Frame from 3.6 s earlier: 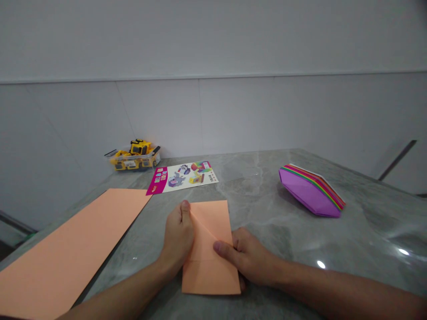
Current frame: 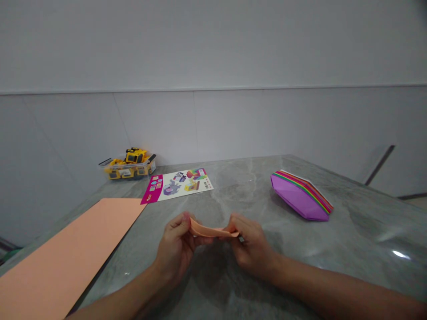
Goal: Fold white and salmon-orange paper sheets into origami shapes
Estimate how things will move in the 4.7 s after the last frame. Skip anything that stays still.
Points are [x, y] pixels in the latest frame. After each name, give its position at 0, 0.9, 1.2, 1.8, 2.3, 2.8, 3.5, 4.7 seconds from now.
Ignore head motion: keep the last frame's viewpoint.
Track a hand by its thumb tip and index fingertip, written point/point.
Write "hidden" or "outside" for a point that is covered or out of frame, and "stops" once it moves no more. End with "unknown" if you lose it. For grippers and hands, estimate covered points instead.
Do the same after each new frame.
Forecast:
folded salmon-orange paper: [212, 231] [214, 237] [216, 232] [213, 247] [210, 252] [206, 242] [213, 244] [221, 263]
left hand: [195, 212]/[196, 227] [195, 214]/[200, 229] [211, 229]/[215, 226] [204, 231]/[206, 220] [199, 223]/[199, 217] [204, 232]/[198, 223] [208, 231]/[204, 228] [193, 225]/[192, 244]
right hand: [230, 234]/[229, 242] [225, 237]/[218, 240] [219, 225]/[220, 241] [219, 247]/[211, 246] [213, 256]/[211, 261] [210, 251]/[208, 260] [212, 243]/[212, 244] [217, 254]/[212, 244]

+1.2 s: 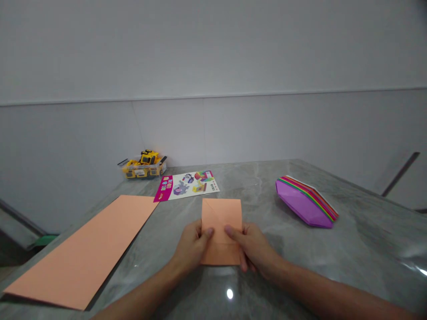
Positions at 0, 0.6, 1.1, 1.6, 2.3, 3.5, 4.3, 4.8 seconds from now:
folded salmon-orange paper: [221, 231] [218, 243] [215, 248] [212, 239] [218, 241] [224, 257] [214, 248] [211, 250]
left hand: [216, 228]/[220, 226] [211, 229]/[212, 219] [206, 221]/[206, 216] [210, 230]/[205, 222] [214, 229]/[210, 226] [201, 223]/[200, 239] [214, 238]/[215, 233] [210, 232]/[212, 233]
right hand: [224, 225]/[224, 239] [223, 244]/[216, 243] [218, 251]/[216, 256] [215, 247]/[214, 255] [217, 240]/[217, 241] [222, 250]/[217, 241] [221, 252]/[233, 270] [217, 255]/[233, 280]

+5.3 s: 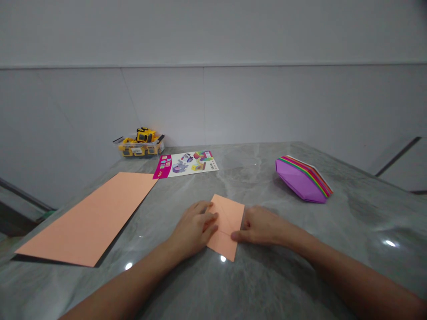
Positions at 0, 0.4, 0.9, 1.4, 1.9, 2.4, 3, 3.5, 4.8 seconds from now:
folded salmon-orange paper: [225, 226] [222, 233] [222, 234] [224, 233] [225, 231] [224, 231] [223, 227] [222, 225] [225, 222]
left hand: [216, 227]/[220, 220] [215, 232]/[221, 222] [216, 233]/[221, 224] [216, 233]/[221, 225] [217, 231]/[219, 216] [217, 231]/[218, 211] [216, 231]/[215, 218] [213, 225]/[213, 214] [212, 230]/[218, 211]
right hand: [233, 232]/[244, 233] [226, 236]/[228, 241] [221, 219]/[221, 224] [217, 201]/[216, 206] [220, 209]/[219, 211] [237, 249]/[235, 247] [230, 204]/[240, 205] [232, 200]/[235, 194] [233, 219]/[220, 211]

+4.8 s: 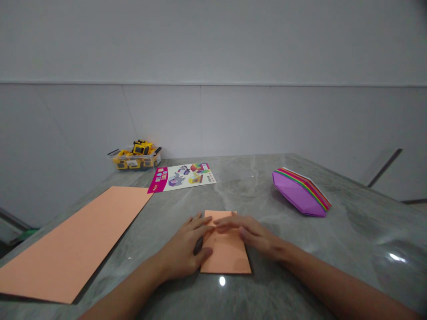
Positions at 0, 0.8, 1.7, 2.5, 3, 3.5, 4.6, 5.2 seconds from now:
folded salmon-orange paper: [224, 242] [222, 237] [217, 223] [216, 230] [224, 223] [226, 216] stops
left hand: [210, 251]/[217, 229] [208, 243]/[213, 226] [200, 219]/[199, 209] [216, 239]/[222, 220] [219, 235]/[223, 217] [213, 227]/[204, 236] [208, 221]/[212, 220] [212, 224]/[214, 220]
right hand: [233, 239]/[219, 229] [231, 248]/[219, 230] [229, 225]/[229, 231] [226, 244]/[228, 248] [229, 221]/[234, 236] [232, 211]/[231, 225] [232, 212]/[235, 230] [235, 211]/[234, 226]

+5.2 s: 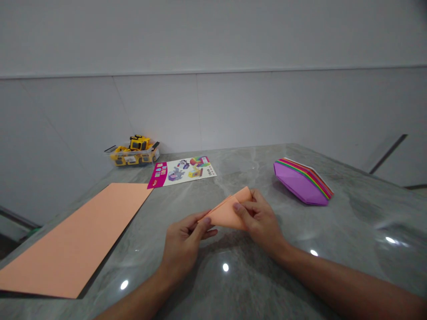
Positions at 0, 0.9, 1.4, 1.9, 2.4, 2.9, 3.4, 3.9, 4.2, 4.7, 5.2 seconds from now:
folded salmon-orange paper: [228, 212] [228, 215] [226, 223] [222, 236] [223, 234] [224, 233] [224, 234] [214, 206] [228, 212] [229, 209] [231, 206]
left hand: [212, 217]/[215, 213] [218, 226]/[223, 231] [225, 232]/[229, 243] [214, 227]/[226, 256] [219, 233]/[227, 260] [224, 240]/[227, 261] [225, 238]/[226, 266] [209, 214]/[215, 229] [217, 220]/[223, 244] [217, 222]/[221, 247] [226, 231]/[228, 241]
right hand: [235, 203]/[235, 218] [234, 207]/[240, 226] [228, 216]/[238, 233] [225, 222]/[231, 236] [225, 220]/[235, 236] [227, 220]/[237, 235] [226, 220]/[237, 235] [223, 214]/[231, 231] [217, 228]/[226, 245] [214, 239]/[225, 256] [221, 228]/[233, 249]

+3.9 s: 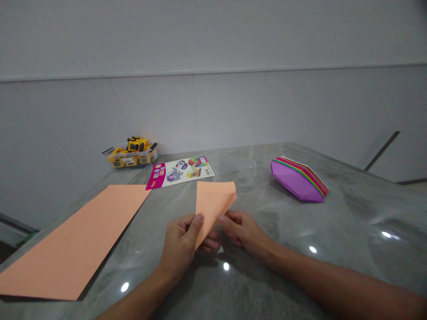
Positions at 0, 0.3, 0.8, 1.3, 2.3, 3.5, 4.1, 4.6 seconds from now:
folded salmon-orange paper: [212, 205] [225, 211] [227, 208] [229, 205] [226, 208] [219, 222] [220, 223] [218, 220]
left hand: [208, 214]/[213, 228] [215, 219]/[221, 243] [215, 221]/[220, 245] [224, 229]/[226, 239] [224, 236]/[222, 241] [218, 234]/[223, 245] [218, 233]/[222, 246] [214, 226]/[214, 241]
right hand: [220, 213]/[229, 229] [215, 227]/[224, 243] [212, 237]/[223, 254] [219, 227]/[231, 247] [220, 221]/[232, 245] [222, 223]/[232, 239] [222, 231]/[231, 244] [232, 219]/[251, 242]

